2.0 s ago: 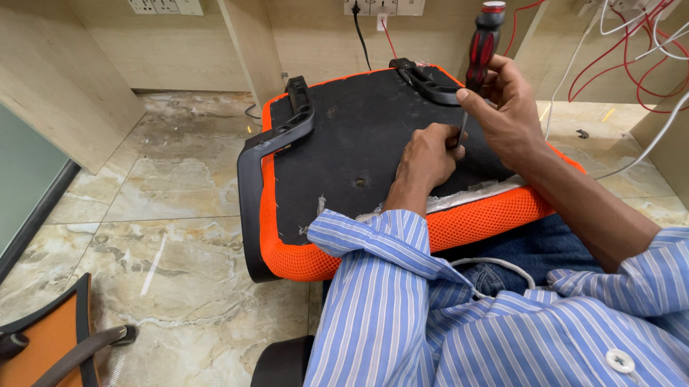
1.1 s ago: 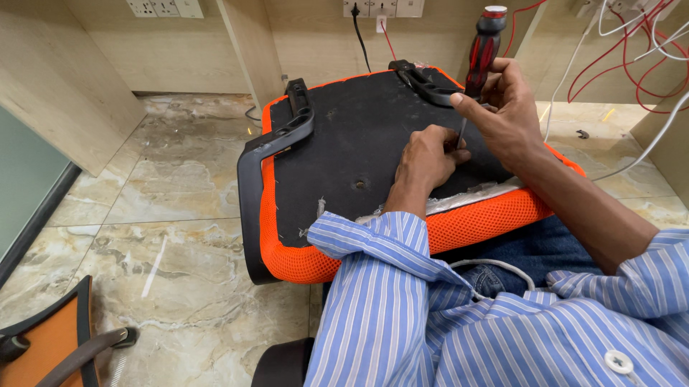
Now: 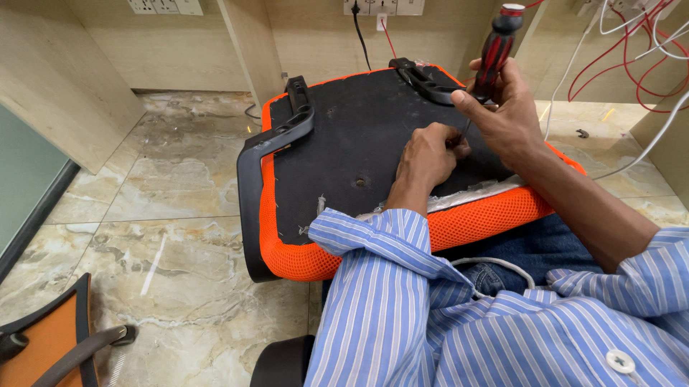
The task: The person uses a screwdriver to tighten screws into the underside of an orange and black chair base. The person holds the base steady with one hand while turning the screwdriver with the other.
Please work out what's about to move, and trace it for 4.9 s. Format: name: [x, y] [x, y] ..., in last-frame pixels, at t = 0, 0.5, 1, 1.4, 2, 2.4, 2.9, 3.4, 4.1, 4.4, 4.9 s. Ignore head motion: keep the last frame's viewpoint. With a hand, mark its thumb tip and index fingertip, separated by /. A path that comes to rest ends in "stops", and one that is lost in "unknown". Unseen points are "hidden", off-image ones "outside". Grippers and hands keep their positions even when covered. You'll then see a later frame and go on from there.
right hand: [455, 100]/[474, 68] [462, 93]/[471, 67] [474, 87]/[473, 62] [463, 94]/[473, 63] [472, 84]/[465, 62] [461, 90]/[463, 72] [465, 87]/[468, 69] [468, 55]/[464, 39] [477, 25]/[462, 43] [464, 30]/[478, 57] [473, 28]/[471, 35]

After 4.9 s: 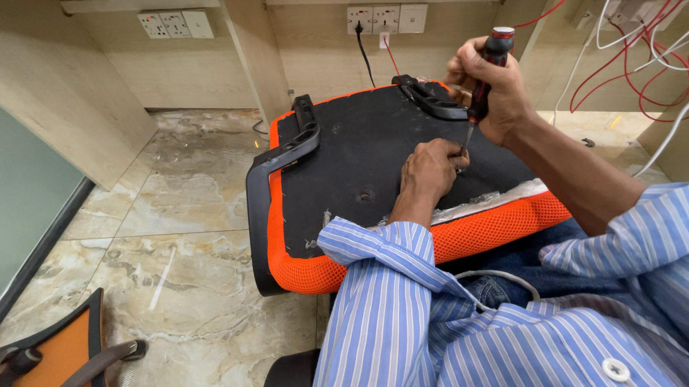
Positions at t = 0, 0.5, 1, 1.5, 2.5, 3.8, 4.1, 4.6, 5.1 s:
red and black screwdriver: [481, 97] [479, 97] [490, 70] [510, 99] [504, 102] [450, 99] [406, 120] [401, 126] [410, 120]
handful of dark screws: hidden hidden hidden hidden [395, 155] hidden hidden hidden [344, 187]
dark metal screw: hidden hidden hidden hidden hidden hidden hidden [343, 171] [361, 186]
left hand: [465, 159]/[466, 158] [464, 159]/[465, 158] [465, 159]/[466, 157] [460, 161]/[462, 154] [373, 142]/[381, 137] [335, 153]/[335, 147] [322, 158]/[328, 157] [356, 175]/[350, 165] [366, 198]/[362, 180]
right hand: [466, 48]/[465, 54] [475, 33]/[484, 63] [466, 39]/[484, 51] [493, 68]/[495, 89] [491, 90]/[494, 94] [448, 79]/[432, 104] [398, 106]/[397, 127] [382, 126]/[393, 136] [390, 122]/[403, 129]

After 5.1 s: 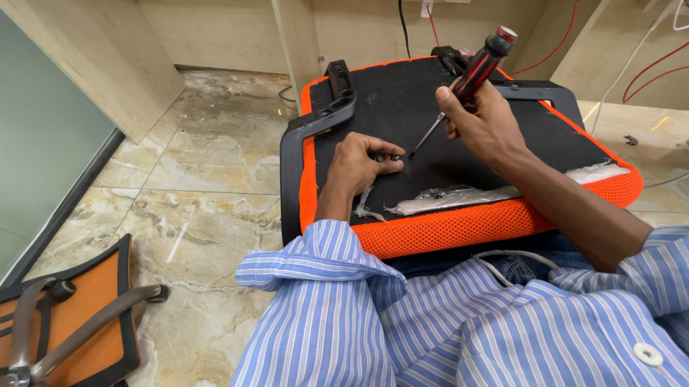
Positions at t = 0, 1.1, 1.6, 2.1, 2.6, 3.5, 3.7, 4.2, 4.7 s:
red and black screwdriver: [461, 91] [470, 90] [470, 93] [448, 81] [448, 78] [446, 82] [425, 98] [453, 86] [450, 88]
dark metal screw: [396, 158] [403, 163] [404, 159] [402, 156] [409, 157] [403, 166] [404, 173] [402, 158] [404, 156]
right hand: [440, 92]/[450, 101] [447, 93]/[451, 100] [455, 98]/[445, 99] [435, 81]/[429, 85] [444, 81]/[427, 74] [433, 89]/[427, 77] [412, 111]/[407, 95] [439, 92]/[437, 76] [433, 96]/[433, 79]

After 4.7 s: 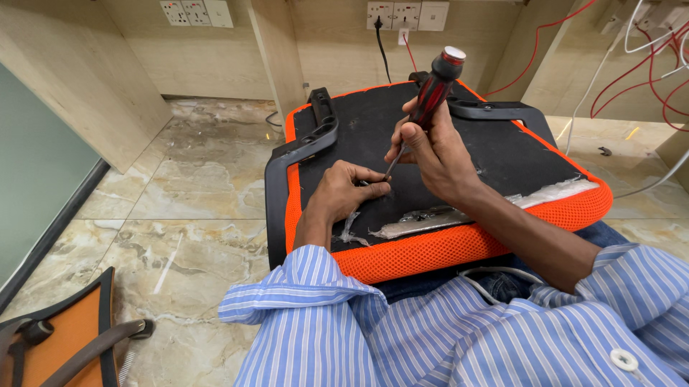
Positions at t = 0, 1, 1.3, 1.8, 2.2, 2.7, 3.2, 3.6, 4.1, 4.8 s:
red and black screwdriver: [422, 116] [406, 110] [406, 111] [402, 111] [407, 112] [408, 111] [405, 110] [399, 109] [401, 103] [414, 110]
right hand: [407, 124]/[406, 108] [405, 123]/[394, 93] [396, 129]/[400, 105] [401, 127]/[399, 100] [394, 132]/[409, 104] [399, 127]/[400, 101] [400, 121]/[394, 94] [385, 130]/[406, 106] [409, 99]/[392, 88] [392, 123]/[419, 103]

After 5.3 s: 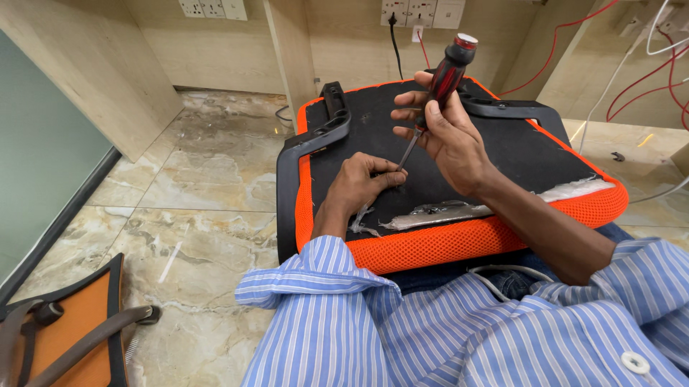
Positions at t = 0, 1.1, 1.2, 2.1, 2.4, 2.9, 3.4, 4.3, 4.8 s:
red and black screwdriver: [434, 103] [420, 106] [428, 112] [418, 105] [420, 107] [441, 106] [437, 106] [424, 109] [412, 102]
right hand: [433, 103]/[419, 75] [415, 119]/[420, 93] [407, 122]/[430, 100] [411, 120]/[412, 101] [402, 129]/[424, 105] [414, 112]/[429, 91] [456, 95]/[434, 74] [402, 120]/[425, 90] [420, 100]/[399, 80]

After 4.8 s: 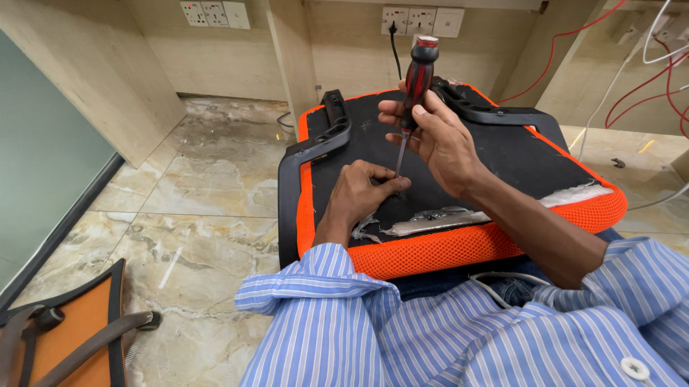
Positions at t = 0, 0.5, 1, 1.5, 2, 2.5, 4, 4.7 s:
right hand: [420, 107]/[400, 87] [389, 126]/[399, 106] [399, 134]/[410, 102] [414, 116]/[413, 95] [395, 135]/[426, 110] [401, 134]/[411, 107] [414, 125]/[410, 98] [410, 130]/[404, 99]

